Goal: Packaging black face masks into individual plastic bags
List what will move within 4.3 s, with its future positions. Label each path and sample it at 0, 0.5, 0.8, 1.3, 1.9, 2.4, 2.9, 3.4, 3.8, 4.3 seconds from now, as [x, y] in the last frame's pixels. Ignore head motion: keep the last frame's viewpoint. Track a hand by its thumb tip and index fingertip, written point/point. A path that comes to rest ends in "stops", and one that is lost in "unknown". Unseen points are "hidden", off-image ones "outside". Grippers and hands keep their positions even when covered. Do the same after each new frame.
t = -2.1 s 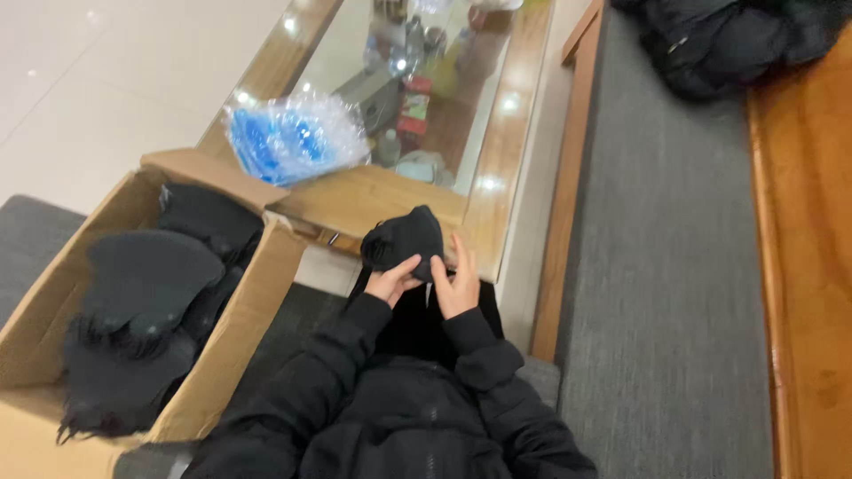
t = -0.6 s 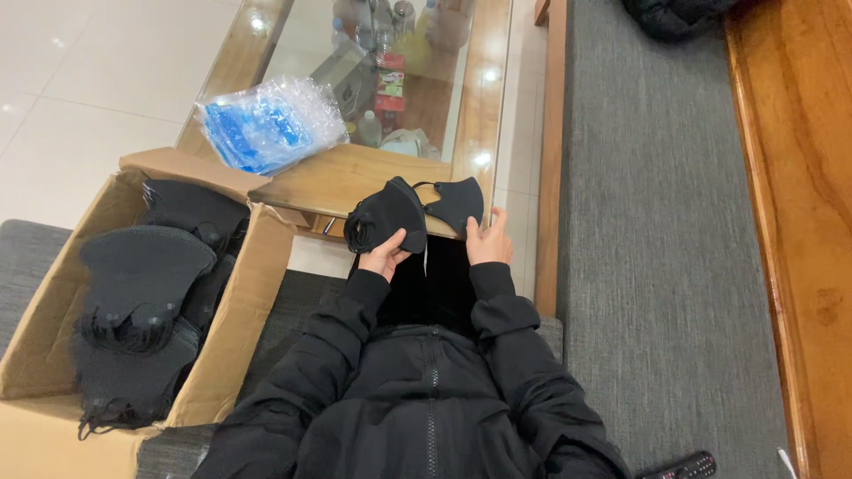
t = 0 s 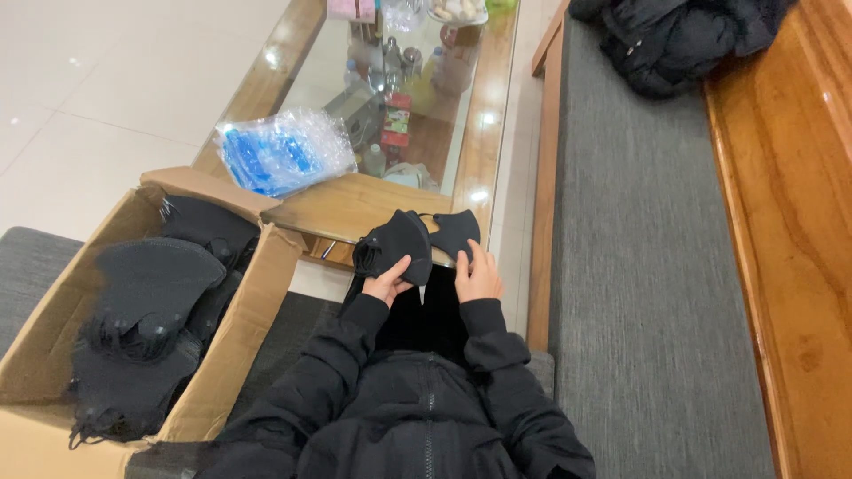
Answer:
black face mask: hidden hidden hidden hidden [404, 235] [455, 232] [453, 231] [461, 230] stops
left hand: [408, 255]/[405, 251] [419, 265]/[413, 257] [423, 274]/[410, 260] [424, 276]/[409, 260] [408, 260]/[404, 251] [395, 257]/[399, 252] [402, 259]/[405, 253] [411, 263]/[407, 255] [423, 281]/[409, 265] [425, 283]/[410, 264]
right hand: [461, 252]/[468, 241] [424, 254]/[442, 222] [416, 243]/[418, 219] [421, 245]/[427, 235] [420, 261]/[418, 255] [468, 251]/[472, 246] [466, 251]/[480, 241] [418, 261]/[435, 232] [420, 252]/[431, 220] [420, 245]/[423, 239]

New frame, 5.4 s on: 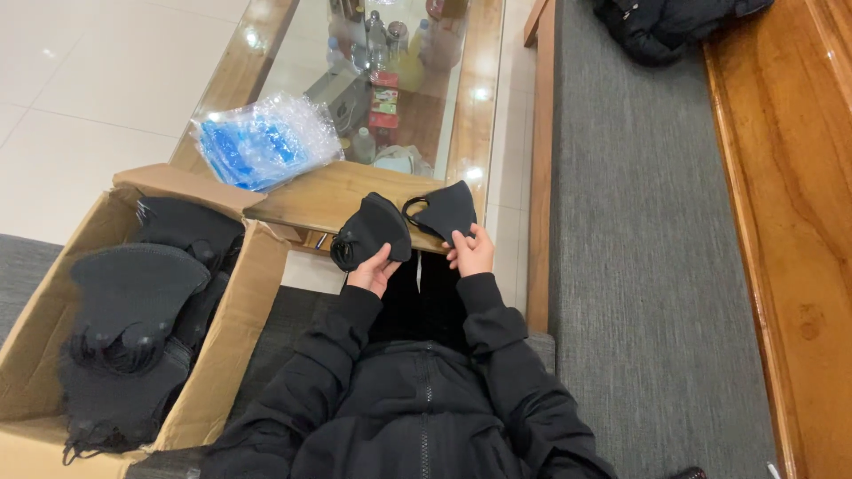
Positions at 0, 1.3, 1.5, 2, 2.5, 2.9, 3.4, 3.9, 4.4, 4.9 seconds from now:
stack of black face masks: [373, 232] [396, 240] [395, 243] [391, 253] [381, 242] [381, 245] [379, 236] [385, 240] stops
black face mask: hidden hidden hidden hidden [407, 230] [401, 225] [446, 215] [445, 218] [446, 222] [446, 225]
left hand: [388, 243]/[394, 242] [417, 255]/[407, 243] [419, 261]/[405, 244] [424, 268]/[405, 250] [409, 252]/[396, 241] [407, 252]/[398, 245] [396, 249]/[393, 245] [398, 247]/[395, 241] [407, 254]/[393, 241] [406, 250]/[393, 243]
right hand: [455, 231]/[464, 225] [420, 248]/[435, 218] [418, 240]/[433, 206] [416, 229]/[410, 226] [413, 255]/[416, 246] [421, 245]/[422, 237] [461, 230]/[468, 225] [455, 234]/[473, 224] [454, 238]/[475, 227] [453, 242]/[478, 229]

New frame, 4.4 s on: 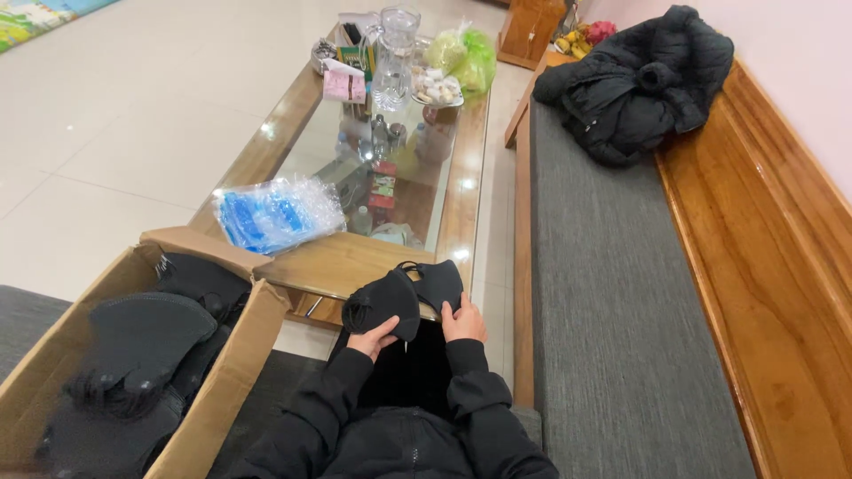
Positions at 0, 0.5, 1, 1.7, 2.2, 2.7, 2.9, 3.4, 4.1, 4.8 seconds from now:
black face mask: hidden hidden hidden hidden [403, 300] [415, 282] [435, 281] stops
left hand: [401, 316]/[388, 305] [400, 311]/[387, 305] [402, 311]/[385, 305] [416, 330]/[401, 316] [407, 322]/[391, 312] [396, 309]/[375, 319] [387, 309]/[370, 319] [392, 311]/[378, 313] [401, 316]/[391, 312] [411, 335]/[402, 321]
right hand: [445, 302]/[464, 293] [444, 305]/[466, 295] [421, 304]/[436, 291] [417, 303]/[418, 283] [408, 314]/[413, 311] [432, 304]/[437, 299] [446, 299]/[455, 296] [447, 301]/[462, 289] [407, 312]/[419, 290] [413, 301]/[411, 295]

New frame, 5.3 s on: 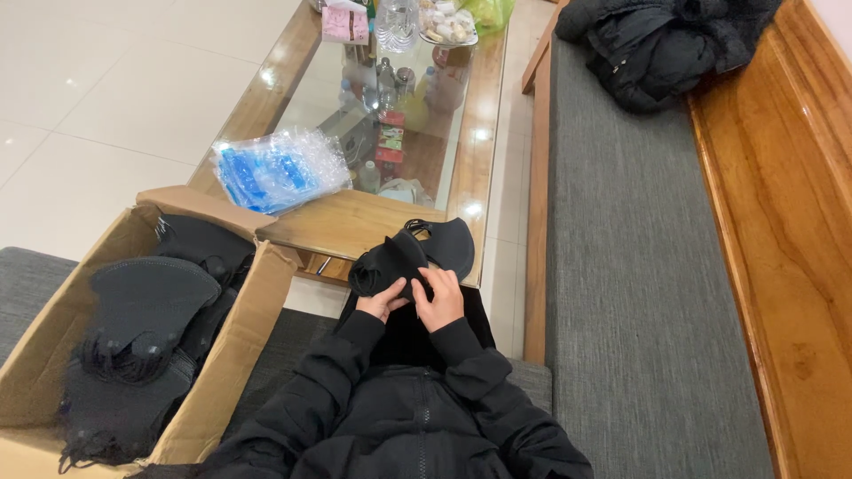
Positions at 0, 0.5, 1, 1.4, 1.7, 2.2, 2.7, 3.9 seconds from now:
stack of black face masks: [382, 270] [385, 265] [382, 261] [386, 263] [392, 265] [398, 275] [398, 281] [383, 262]
black face mask: [409, 255] [410, 252] [447, 242] [448, 244] [453, 238] [453, 238] [453, 238] hidden
left hand: [409, 280]/[395, 271] [405, 272]/[398, 270] [395, 273]/[398, 280] [402, 277]/[403, 281] [411, 280]/[402, 270] [420, 291]/[405, 275] [425, 295]/[413, 289] [397, 272]/[395, 278]
right hand: [413, 280]/[418, 273] [423, 271]/[426, 261] [459, 259]/[464, 257] [463, 260]/[478, 256] [421, 268]/[439, 248] [422, 271]/[438, 236] [426, 264]/[423, 261] [461, 257]/[463, 257]

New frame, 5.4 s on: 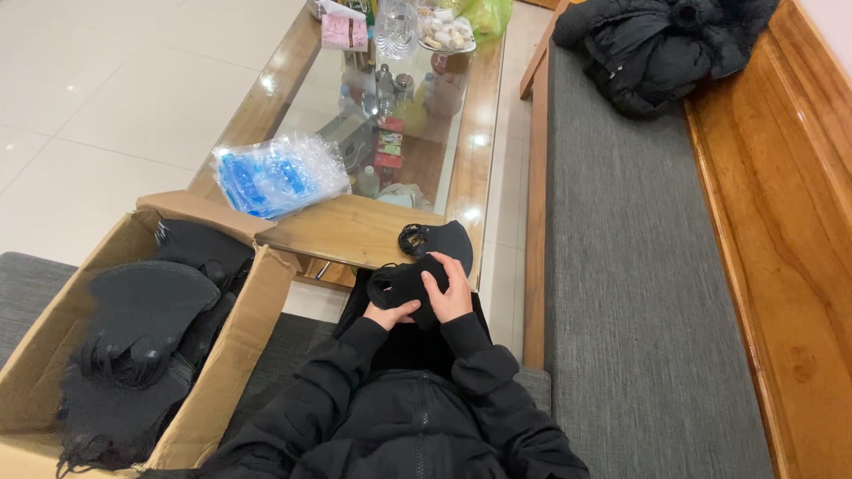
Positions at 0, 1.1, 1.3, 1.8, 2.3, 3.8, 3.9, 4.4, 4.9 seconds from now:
stack of black face masks: [403, 287] [386, 274] [382, 277] [383, 269] [384, 269] [400, 289] [399, 289] [388, 280] [387, 271]
black face mask: hidden [415, 258] [408, 262] [443, 245] [444, 246] [451, 242] stops
left hand: [423, 303]/[409, 285] [416, 292]/[399, 275] [414, 288]/[401, 275] [395, 276]/[396, 286] [400, 282]/[398, 284] [422, 301]/[411, 287] [423, 302]/[412, 289] [410, 290]/[398, 277] [411, 287]/[396, 275]
right hand: [423, 272]/[428, 251] [418, 283]/[418, 276] [413, 284]/[413, 278] [452, 259]/[457, 255] [456, 258]/[467, 249] [426, 268]/[424, 255] [427, 266]/[424, 263] [413, 282]/[420, 271] [421, 278]/[424, 268]

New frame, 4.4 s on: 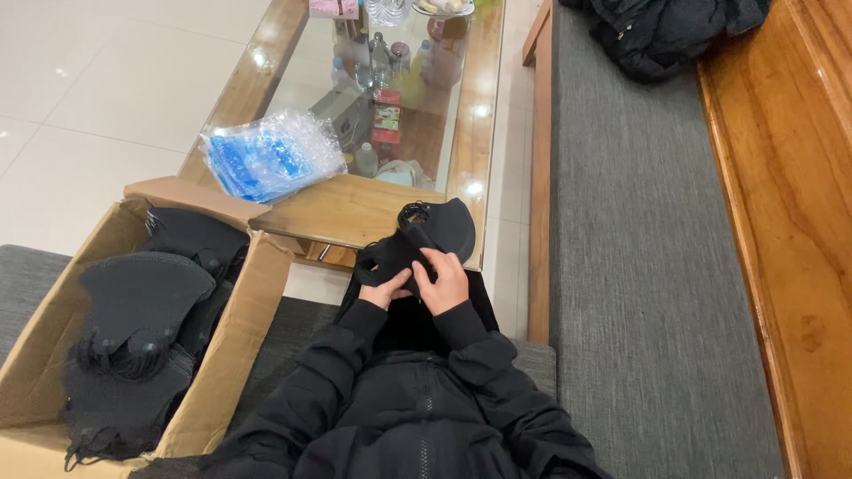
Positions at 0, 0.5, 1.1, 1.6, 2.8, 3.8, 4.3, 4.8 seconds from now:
stack of black face masks: [389, 261] [387, 252] [385, 249] [391, 253] [400, 271] [386, 251] [380, 244] [389, 249]
black face mask: [418, 242] [412, 236] [446, 223] [444, 222] [448, 223] [448, 223] hidden hidden
black face mask: hidden hidden hidden hidden hidden [414, 235] [446, 220] [446, 221]
left hand: [412, 270]/[400, 257] [413, 267]/[397, 255] [398, 257]/[397, 267] [405, 262]/[397, 264] [423, 285]/[416, 266] [412, 266]/[398, 252] [396, 257]/[396, 261] [405, 258]/[399, 254]
right hand: [414, 263]/[420, 251] [422, 259]/[425, 248] [458, 237]/[465, 235] [458, 237]/[472, 228] [422, 251]/[424, 244] [422, 261]/[424, 250] [455, 236]/[461, 231] [458, 237]/[473, 223]

